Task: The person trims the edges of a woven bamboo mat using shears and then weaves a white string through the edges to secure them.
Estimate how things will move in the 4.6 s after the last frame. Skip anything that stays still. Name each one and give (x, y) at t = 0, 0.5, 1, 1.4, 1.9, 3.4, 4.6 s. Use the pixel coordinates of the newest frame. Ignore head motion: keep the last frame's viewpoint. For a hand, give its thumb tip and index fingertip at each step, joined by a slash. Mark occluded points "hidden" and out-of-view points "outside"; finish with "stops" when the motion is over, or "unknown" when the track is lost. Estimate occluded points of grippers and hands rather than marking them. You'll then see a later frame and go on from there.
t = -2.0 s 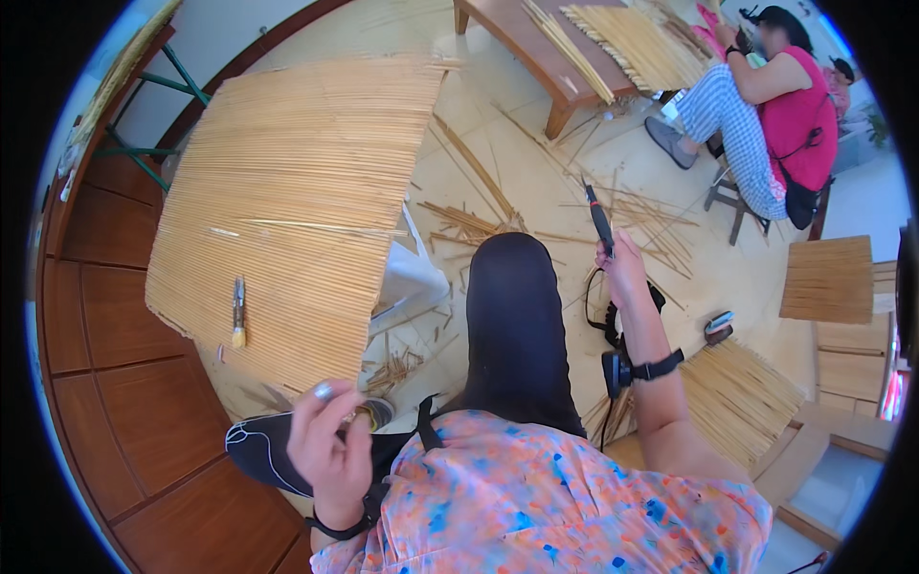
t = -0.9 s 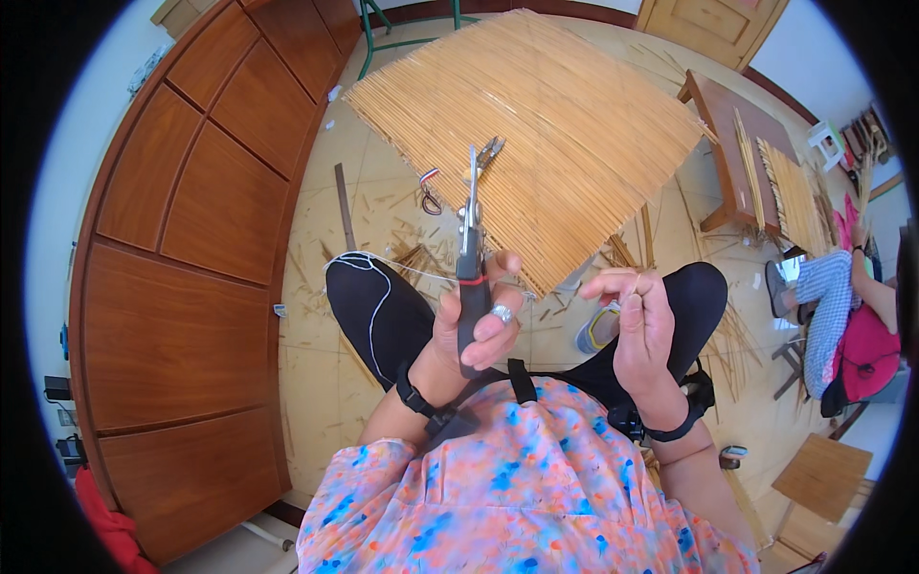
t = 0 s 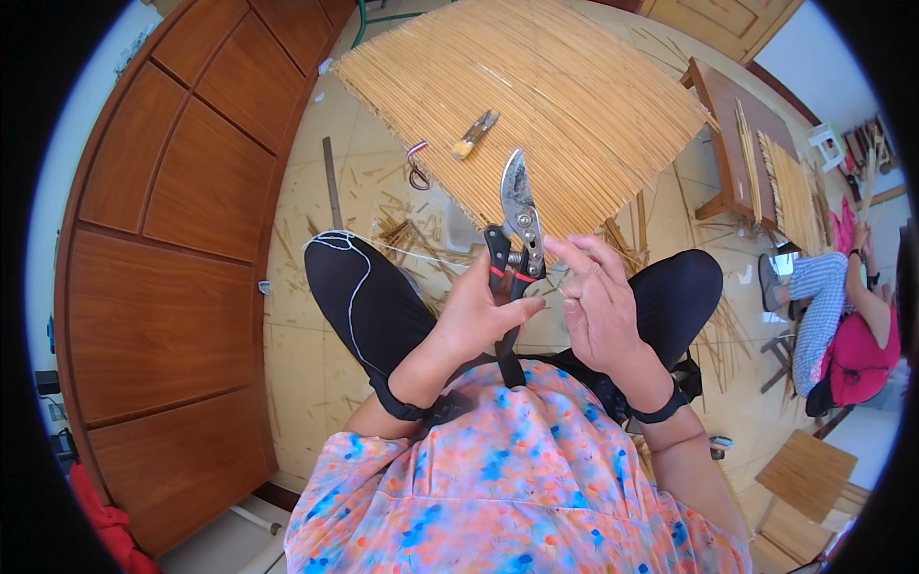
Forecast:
black and red pruning shears: (517, 251) (523, 260) (465, 221) (490, 245) (489, 256) (533, 320) (541, 290)
short bamboo sliver: hidden hidden hidden hidden (590, 258) (583, 268) (574, 223)
left hand: (540, 303)/(521, 264) (536, 308)/(519, 273) (498, 268)/(473, 236) (520, 299)/(500, 251) (482, 338)/(501, 253) (501, 370)/(520, 308) (523, 353)/(539, 312)
right hand: (566, 295)/(575, 296) (559, 298)/(561, 293) (570, 304)/(577, 304) (554, 302)/(563, 297) (595, 270)/(588, 278) (609, 282)/(598, 219) (595, 209)/(539, 204)

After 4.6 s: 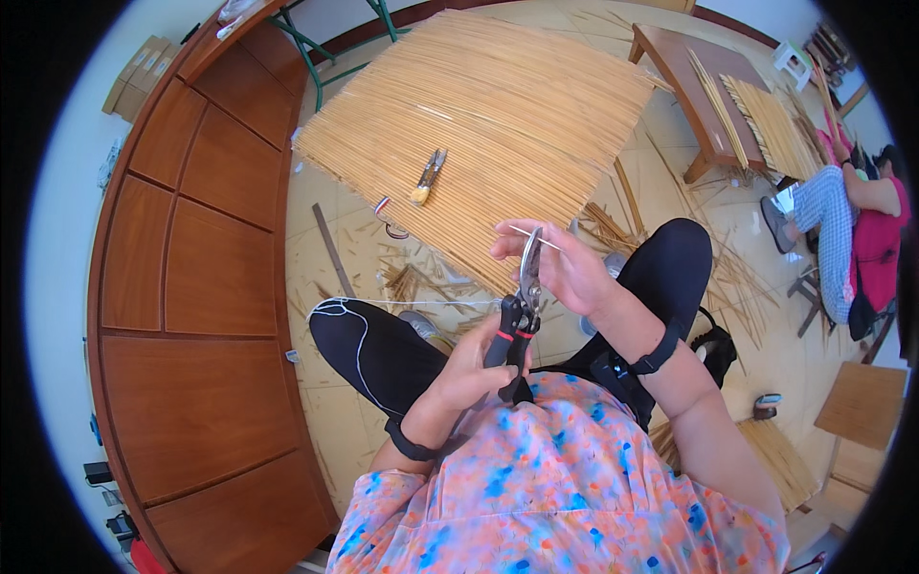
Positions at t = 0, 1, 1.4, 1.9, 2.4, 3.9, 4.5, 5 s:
left hand: (516, 371)/(527, 329) (519, 372)/(534, 334) (522, 371)/(536, 332) (519, 367)/(531, 326) (514, 363)/(522, 322) (511, 360)/(511, 313) (510, 355)/(503, 304) (511, 361)/(506, 305)
right hand: (548, 218)/(498, 228) (568, 235)/(509, 222) (554, 245)/(511, 217) (548, 239)/(516, 217) (544, 244)/(520, 194) (545, 250)/(522, 181) (527, 231)/(517, 237) (528, 245)/(533, 258)

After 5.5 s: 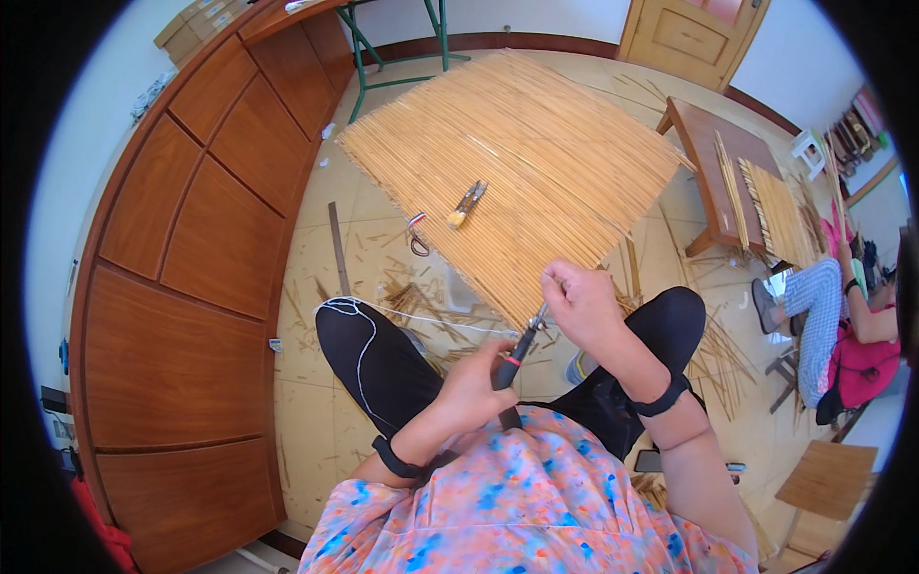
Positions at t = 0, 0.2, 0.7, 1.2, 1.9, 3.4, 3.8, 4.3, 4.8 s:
black and red pruning shears: (524, 342) (522, 333) (438, 270) (478, 327) (574, 366) (715, 320) (707, 324) (663, 342) (751, 303)
left hand: (511, 392)/(513, 345) (511, 389)/(509, 344) (435, 331)/(422, 257) (465, 381)/(468, 300) (556, 415)/(577, 367) (610, 346)/(625, 344) (561, 358)/(567, 354) (542, 358)/(538, 354) (572, 408)/(579, 380)
right hand: (546, 279)/(549, 283) (548, 262)/(551, 266) (613, 243)/(607, 254) (633, 297)/(629, 305) (640, 365)/(629, 372) (742, 308)/(736, 305) (725, 317)/(721, 316) (679, 334)/(675, 335) (774, 299)/(771, 295)

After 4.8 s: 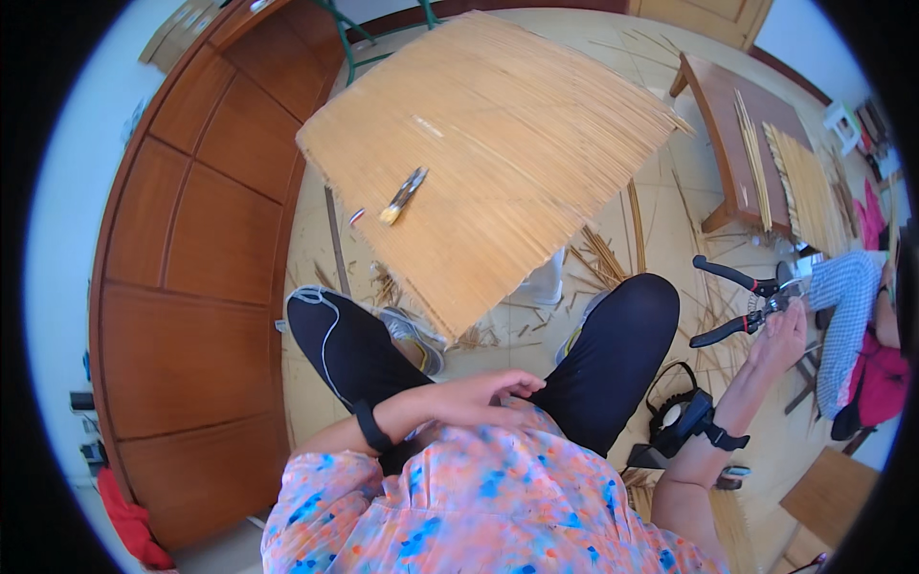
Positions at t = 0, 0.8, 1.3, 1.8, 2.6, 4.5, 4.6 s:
black and red pruning shears: (762, 301) (465, 354) (388, 333) (381, 334) (392, 334) (696, 298) (691, 307)
short bamboo sliver: hidden hidden hidden (474, 206) (455, 203) stops
left hand: (520, 420)/(538, 385) (393, 426)/(498, 369) (365, 404)/(412, 352) (356, 404)/(408, 351) (368, 394)/(407, 320) (414, 327)/(399, 265) (411, 324)/(403, 265)
right hand: (792, 300)/(788, 294) (509, 299)/(499, 296) (488, 209)/(489, 207) (488, 205)/(481, 196) (446, 324)/(447, 302) (693, 296)/(697, 300) (683, 304)/(686, 311)

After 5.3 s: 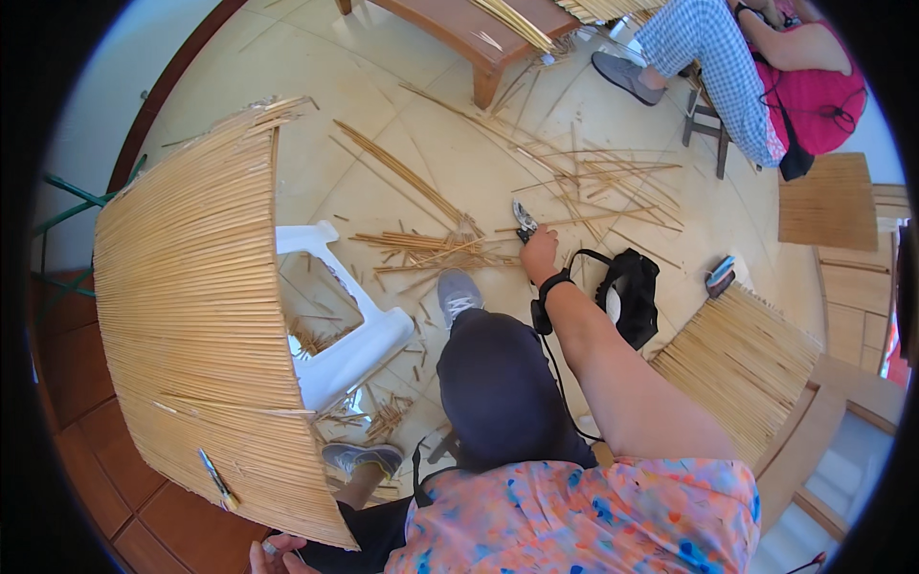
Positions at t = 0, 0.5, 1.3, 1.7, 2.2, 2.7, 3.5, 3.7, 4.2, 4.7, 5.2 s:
long thin bamboo stick: (237, 406) hidden hidden hidden hidden (208, 366) (312, 454) (374, 426) (409, 427) (415, 477) (398, 561)
left hand: (285, 557)/(248, 540) outside outside outside outside/(290, 573) outside (267, 522)/(253, 514) (259, 473)/(254, 468) (261, 453)/(259, 454) (319, 573)/(314, 570) outside
right hand: (530, 245)/(539, 232) (529, 239)/(545, 217) (535, 472)/(483, 428) (439, 548)/(389, 516) (264, 503)/(252, 480) (220, 370)/(224, 354) (400, 491)/(381, 479) (456, 463)/(441, 457) (481, 460)/(473, 456) (475, 498)/(470, 493) (448, 550)/(438, 550)

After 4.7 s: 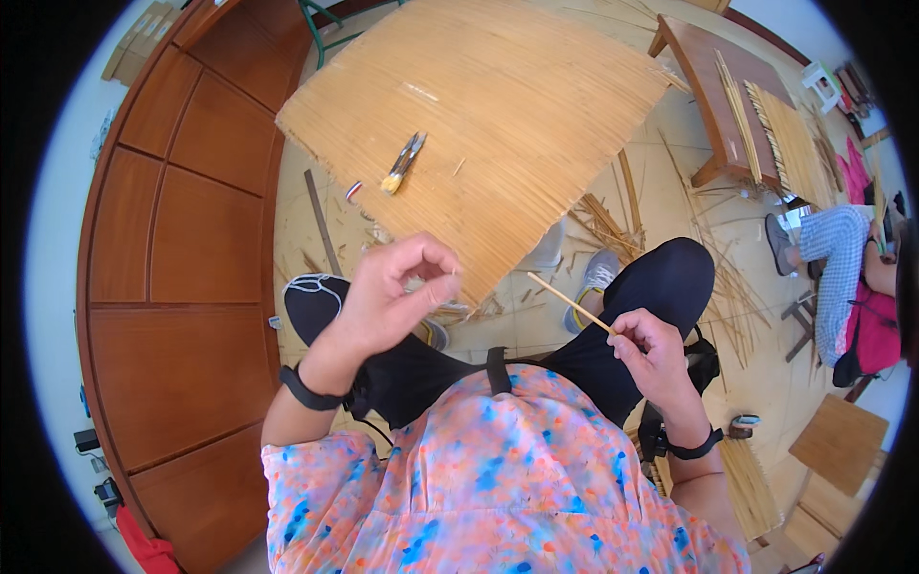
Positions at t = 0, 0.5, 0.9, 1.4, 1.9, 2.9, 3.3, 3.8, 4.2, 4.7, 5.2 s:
small yellow-handled snips: (404, 162) (404, 162) (404, 162) (404, 162) (404, 162) (404, 162) (416, 153) (406, 167) (406, 167) (408, 161) (393, 197)
short bamboo sliver: hidden hidden hidden hidden (451, 344) (442, 206) stops
long thin bamboo stick: (572, 303) (516, 345) (607, 354) (606, 348) (510, 337) (566, 292) (579, 283) (606, 356) (599, 366) (586, 327) (604, 338)
left hand: (453, 279)/(454, 271) (444, 334)/(442, 328) (433, 334)/(425, 331) (433, 333)/(424, 328) (455, 343)/(457, 330) (444, 193)/(433, 179) (416, 172)/(405, 151) (554, 324)/(574, 296) (572, 325)/(581, 315) (409, 171)/(398, 155) (387, 208)/(410, 186)
right hand: (613, 342)/(617, 333) (573, 363)/(573, 351) (476, 356)/(477, 346) (457, 354)/(465, 345) (509, 346)/(510, 336) (573, 299)/(561, 285) (587, 295)/(574, 278) (602, 316)/(593, 264) (590, 333)/(575, 316) (588, 309)/(571, 313) (611, 277)/(593, 286)

